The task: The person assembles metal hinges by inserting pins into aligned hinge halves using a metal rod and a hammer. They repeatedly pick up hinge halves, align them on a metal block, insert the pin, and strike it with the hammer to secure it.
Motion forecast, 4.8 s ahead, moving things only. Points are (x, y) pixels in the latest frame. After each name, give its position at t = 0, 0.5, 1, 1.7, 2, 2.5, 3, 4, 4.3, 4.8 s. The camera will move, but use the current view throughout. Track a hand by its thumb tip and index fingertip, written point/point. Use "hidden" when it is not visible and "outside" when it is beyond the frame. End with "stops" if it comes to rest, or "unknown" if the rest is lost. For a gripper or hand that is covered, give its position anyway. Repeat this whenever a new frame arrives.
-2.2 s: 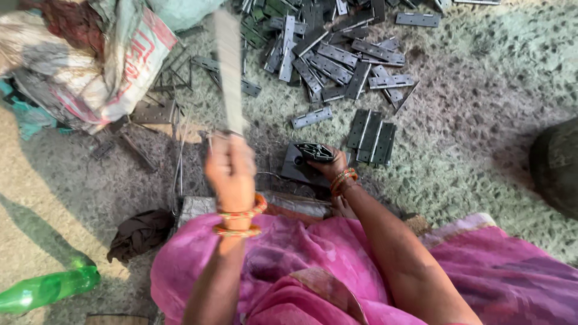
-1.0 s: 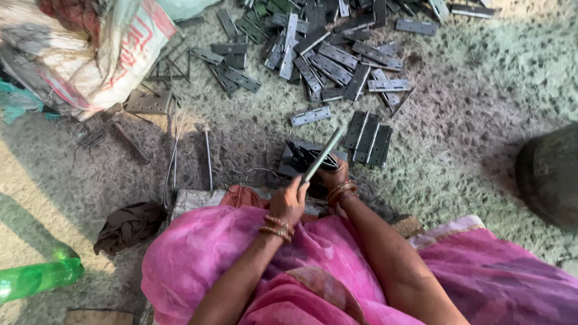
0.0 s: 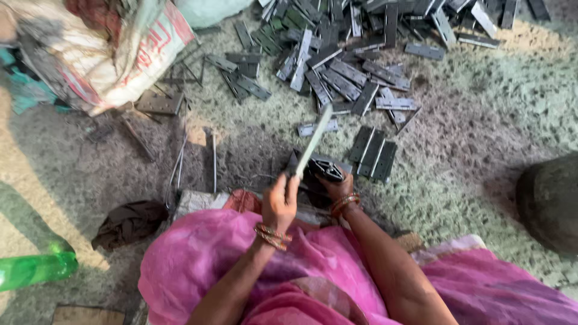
thick metal striking rod: (312, 144) (332, 182) (273, 106) (274, 113) (299, 159) (250, 151) (266, 145) stops
bunch of dark metal hinges: (323, 170) (316, 171) (321, 167) (320, 168) (323, 167) (306, 168) (342, 169) outside hidden hidden
left hand: (295, 175)/(294, 177) (318, 200)/(311, 195) (270, 159)/(270, 159) (271, 166)/(268, 167) (293, 188)/(287, 194) (254, 164)/(255, 175) (268, 170)/(261, 169) (279, 172)/(274, 166) (268, 179)/(264, 174) (280, 173)/(277, 167)
right hand: (319, 175)/(322, 165) (318, 177)/(325, 169) (316, 178)/(321, 171) (315, 177)/(319, 168) (316, 179)/(319, 170) (307, 177)/(305, 153) (355, 160)/(369, 155) outside outside (380, 152)/(404, 152)

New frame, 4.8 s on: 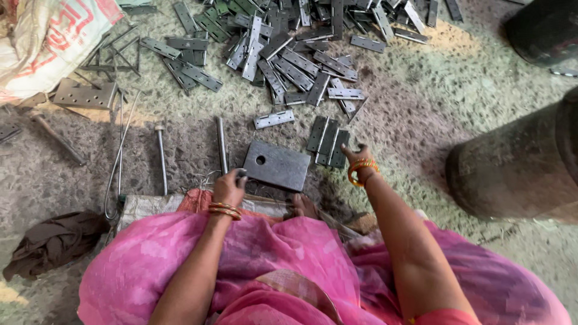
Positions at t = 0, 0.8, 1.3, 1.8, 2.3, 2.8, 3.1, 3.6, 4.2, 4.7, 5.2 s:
bunch of dark metal hinges: (328, 142) (328, 141) (326, 135) (334, 133) (335, 131) (338, 131) (331, 120) (303, 128) (299, 147) (300, 154) (290, 153)
left hand: (246, 177)/(242, 171) (313, 147)/(294, 135) (304, 149)/(290, 135) (315, 149)/(310, 142) (311, 137)/(294, 135) (318, 136)/(306, 134) (310, 137)/(292, 122) (286, 149)/(277, 133) (292, 162)/(283, 143) (274, 175)/(270, 155) (224, 178)/(222, 173)
right hand: (341, 147)/(361, 146) (336, 147)/(336, 156) (321, 150)/(331, 149) (322, 136)/(325, 150) (313, 143)/(329, 144) (321, 139)/(329, 142) (315, 137)/(322, 130) (296, 150)/(298, 135) (288, 163)/(291, 144) (289, 160)/(291, 150) (282, 162)/(283, 151)

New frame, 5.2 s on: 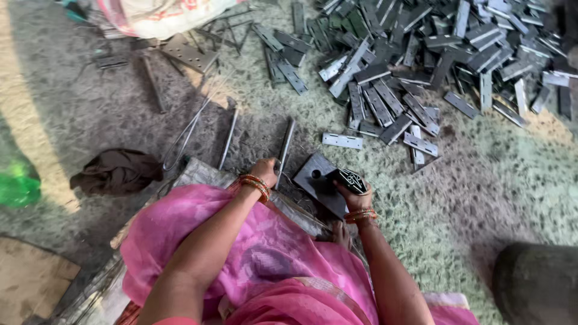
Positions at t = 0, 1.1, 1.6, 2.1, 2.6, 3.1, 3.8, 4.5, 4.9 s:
thick metal striking rod: (284, 153) (323, 71) (384, 171) (391, 19) (363, 174) (322, 128) (344, 48) (270, 138) (280, 139)
bunch of dark metal hinges: (350, 182) (340, 171) (336, 169) (334, 170) (341, 173) (337, 173) (338, 174) (342, 176) (419, 174)
left hand: (274, 171)/(274, 165) (293, 123)/(293, 119) (343, 185)/(339, 174) (342, 88)/(337, 65) (329, 188)/(324, 186) (360, 161)/(353, 149) (350, 142)/(351, 132) (271, 154)/(261, 161) (271, 167)/(266, 162)
right hand: (335, 184)/(340, 174) (328, 175)/(338, 167) (325, 173)/(332, 166) (323, 173)/(335, 166) (333, 175)/(336, 169) (327, 177)/(336, 168) (327, 177)/(336, 169) (330, 176)/(338, 171) (422, 170)/(433, 170)

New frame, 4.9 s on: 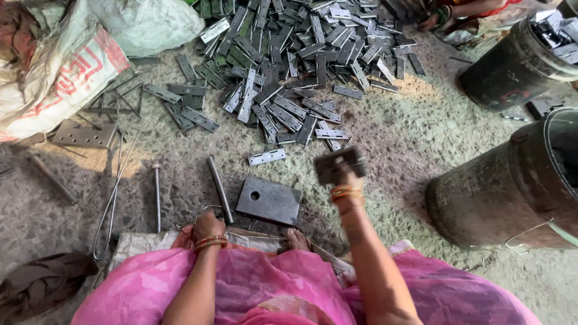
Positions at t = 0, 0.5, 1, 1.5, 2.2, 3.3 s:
silver hinge half: (266, 157) (266, 157) (266, 157) (266, 157) (262, 161) (266, 200)
left hand: (220, 220)/(213, 218) (219, 218)/(215, 217) (217, 213)/(213, 211) (245, 196)/(247, 184) (253, 172)/(246, 161) (259, 221)/(254, 210)
right hand: (340, 162)/(347, 157) (496, 131)/(528, 129) (413, 126)/(436, 119) (304, 197)/(304, 193) (300, 191)/(299, 189) (278, 204)/(275, 210)

